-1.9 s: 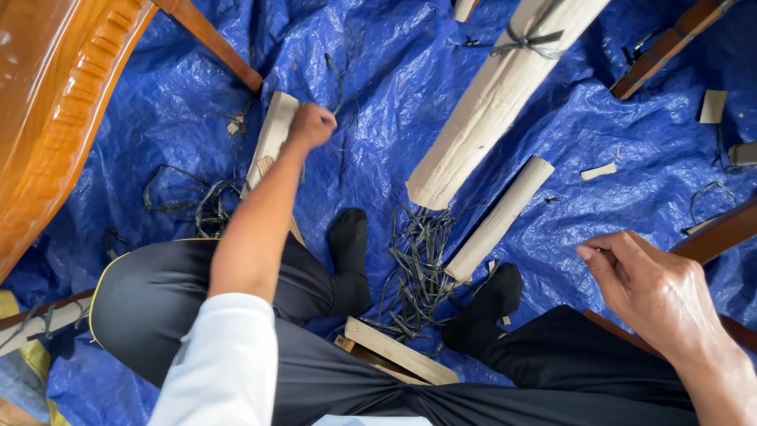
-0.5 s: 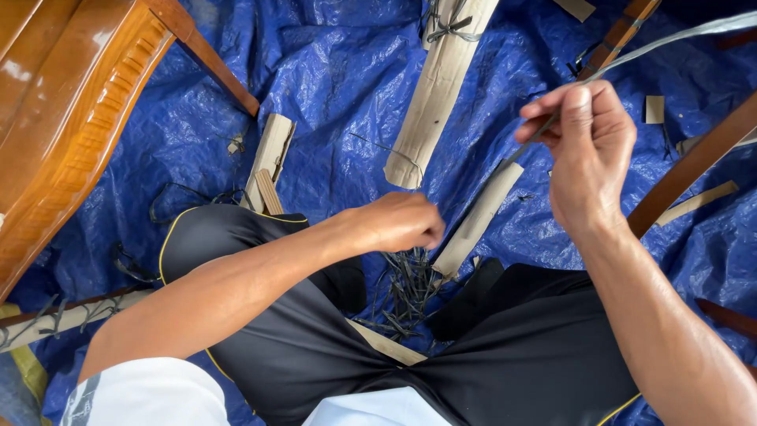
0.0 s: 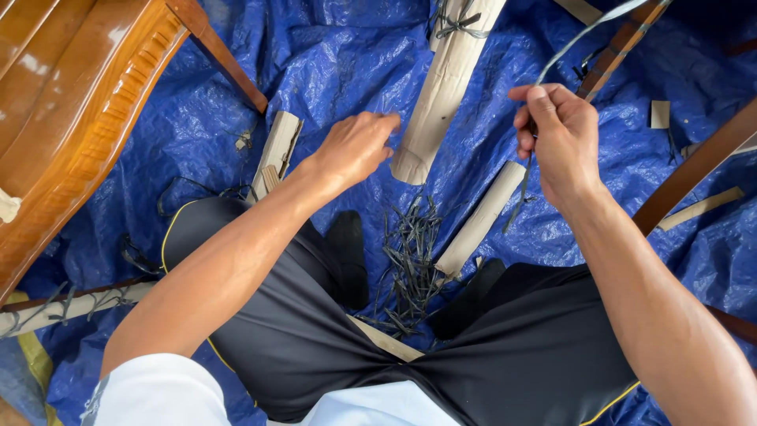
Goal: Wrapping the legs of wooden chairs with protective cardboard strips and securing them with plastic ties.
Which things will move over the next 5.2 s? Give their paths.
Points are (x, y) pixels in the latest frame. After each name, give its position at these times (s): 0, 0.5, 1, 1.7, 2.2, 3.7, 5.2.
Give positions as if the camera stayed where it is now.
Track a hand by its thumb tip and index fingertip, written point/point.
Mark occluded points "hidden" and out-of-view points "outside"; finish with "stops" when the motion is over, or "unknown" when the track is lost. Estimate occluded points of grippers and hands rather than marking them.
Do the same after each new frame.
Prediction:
dark plastic tie strip: (536, 101) (491, 103) (417, 63) (477, 105) (456, 109) (439, 94) (442, 86)
left hand: (383, 154)/(389, 131) (403, 98)/(402, 104) (421, 56)/(431, 67) (415, 96)/(419, 88) (420, 132)/(422, 122) (437, 98)/(428, 97) (389, 39)/(401, 59)
right hand: (535, 86)/(515, 96) (476, 92)/(470, 96) (468, 91)/(461, 83) (471, 113)/(466, 106) (453, 116)/(451, 109) (451, 108)/(444, 90) (477, 91)/(471, 89)

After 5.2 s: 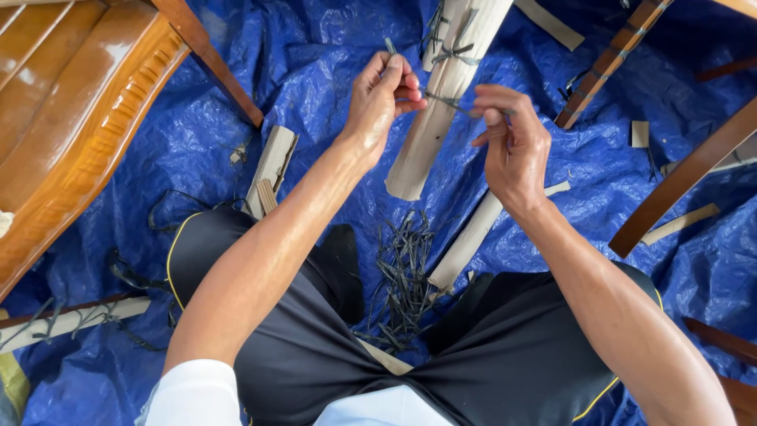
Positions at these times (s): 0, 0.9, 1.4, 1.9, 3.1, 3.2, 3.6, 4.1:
left hand: (397, 55)/(407, 74) (407, 82)/(415, 102) (448, 93)/(442, 95) (439, 107)/(444, 95) (438, 90)/(454, 76) (440, 93)/(454, 79) (440, 95)/(435, 88) (429, 77)/(420, 76)
right hand: (481, 108)/(476, 106) (451, 99)/(456, 99) (442, 106)/(449, 103) (448, 101)/(459, 106) (454, 96)/(463, 93) (454, 95)/(464, 93) (450, 101)/(462, 98) (457, 112)/(468, 109)

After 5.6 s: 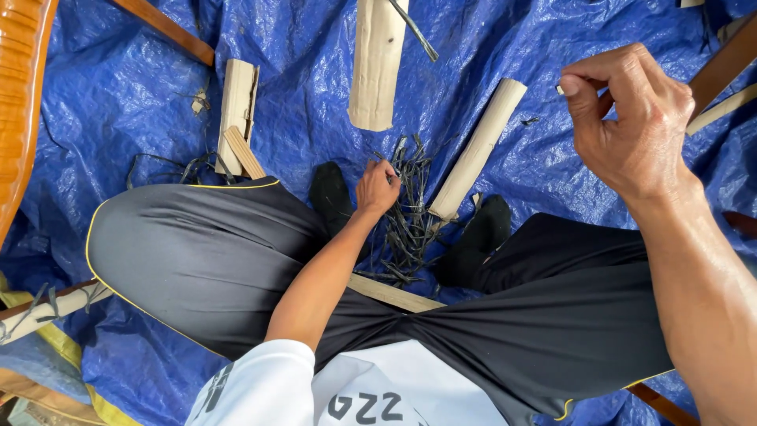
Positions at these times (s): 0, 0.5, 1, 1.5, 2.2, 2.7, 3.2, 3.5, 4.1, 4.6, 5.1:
dark plastic tie strip: hidden hidden hidden hidden (453, 156) (464, 46) (352, 32) (337, 56) (376, 94) (324, 105) (348, 71)
left hand: (395, 178)/(390, 175) (405, 194)/(400, 195) (434, 186)/(428, 185) (386, 201)/(399, 191) (447, 166)/(446, 164) (315, 53)/(325, 57) (353, 34)/(373, 38) (274, 22)/(303, 28) (357, 119)/(364, 83) (337, 101)/(334, 88) (329, 109)/(317, 105)
right hand: (568, 72)/(577, 84) (566, 73)/(573, 80) (549, 82)/(551, 86) (540, 87)/(545, 92) (478, 152)/(468, 123) (479, 62)/(462, 75) (412, 72)/(401, 67) (420, 85)/(418, 99) (388, 112)/(397, 118) (378, 102)/(360, 90) (360, 94)/(368, 86)

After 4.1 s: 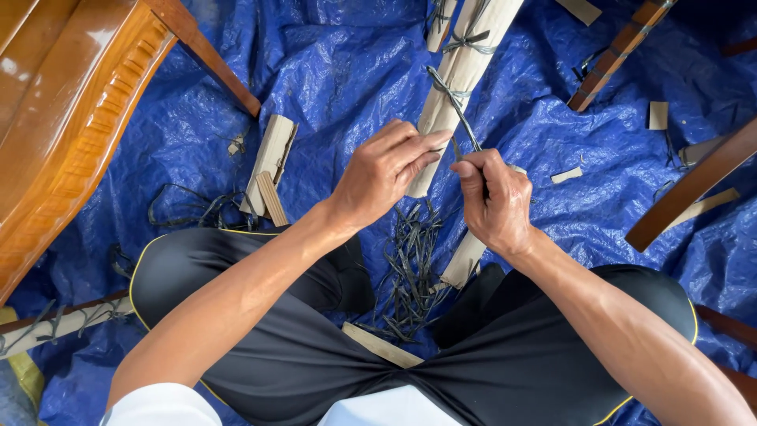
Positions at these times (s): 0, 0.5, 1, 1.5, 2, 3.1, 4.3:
dark plastic tie strip: (453, 144) (418, 147) (436, 126) (450, 177) (431, 140) (436, 123) (430, 135)
left hand: (435, 161)/(449, 135) (427, 145)/(432, 135) (417, 151)/(409, 147) (447, 167)/(444, 165) (424, 136)/(425, 134) (401, 84)/(410, 95) (427, 136)/(431, 125)
right hand: (459, 159)/(463, 164) (458, 149)/(448, 139) (439, 143)/(446, 138) (442, 167)/(427, 134) (435, 160)/(429, 148) (452, 152)/(451, 149) (437, 141)/(439, 125)

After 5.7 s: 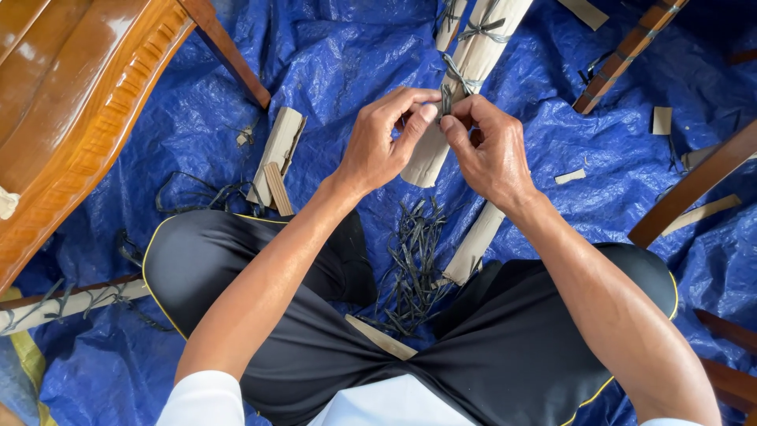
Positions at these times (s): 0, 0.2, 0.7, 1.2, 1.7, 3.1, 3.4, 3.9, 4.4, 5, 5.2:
dark plastic tie strip: (445, 106) (444, 111) (440, 119) (437, 128) (450, 123) (447, 114) (448, 111) (448, 112) (448, 110) (438, 99) (438, 99)
left hand: (432, 108)/(437, 102) (435, 122)/(426, 125) (436, 130)/(441, 111) (433, 124)/(427, 119) (443, 111)/(445, 117) (446, 121)/(430, 112) (443, 127)/(432, 127) (444, 96)/(427, 73) (439, 90)/(433, 94) (406, 111)/(402, 104) (389, 155)/(387, 150)
right hand: (446, 120)/(454, 122) (448, 117)/(453, 121) (442, 131)/(452, 125) (445, 129)/(449, 119) (460, 125)/(456, 121) (462, 126)/(472, 126) (468, 120)/(478, 121) (471, 119)/(481, 121) (474, 128)/(482, 131) (478, 158)/(492, 151) (495, 170)/(504, 167)

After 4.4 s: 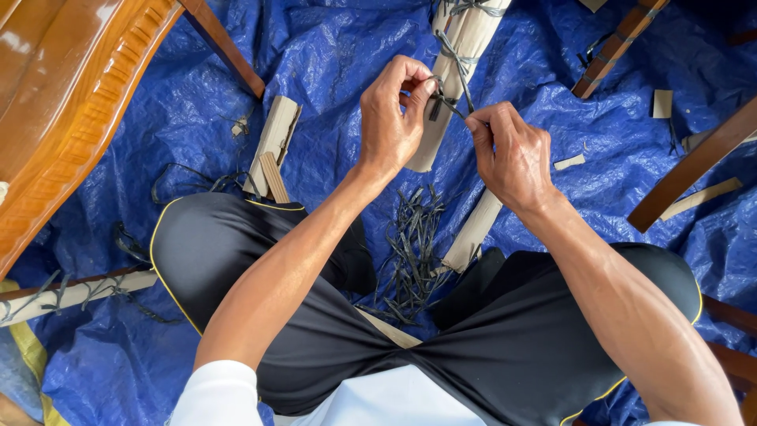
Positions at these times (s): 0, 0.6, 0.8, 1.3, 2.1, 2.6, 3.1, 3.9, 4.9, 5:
dark plastic tie strip: (444, 99) (428, 91) stops
dark plastic tie strip: hidden hidden hidden hidden (483, 198) (502, 146) (451, 125) (379, 114) (371, 159) (370, 160)
left hand: (435, 79)/(428, 84) (401, 102)/(397, 94) (385, 148)/(383, 143) (415, 216)/(415, 213) (488, 213)/(483, 198) (496, 156)/(498, 147) (375, 100)/(392, 82) (353, 128)/(346, 128) (357, 177)/(345, 177) (362, 186)/(342, 183)
right hand: (470, 118)/(479, 121) (475, 149)/(489, 142) (493, 160)/(502, 158) (537, 171)/(544, 172) (525, 168)/(538, 174) (525, 146)/(512, 164) (448, 127)/(439, 128) (450, 148)/(449, 132) (384, 160)/(377, 148) (386, 159)/(379, 147)

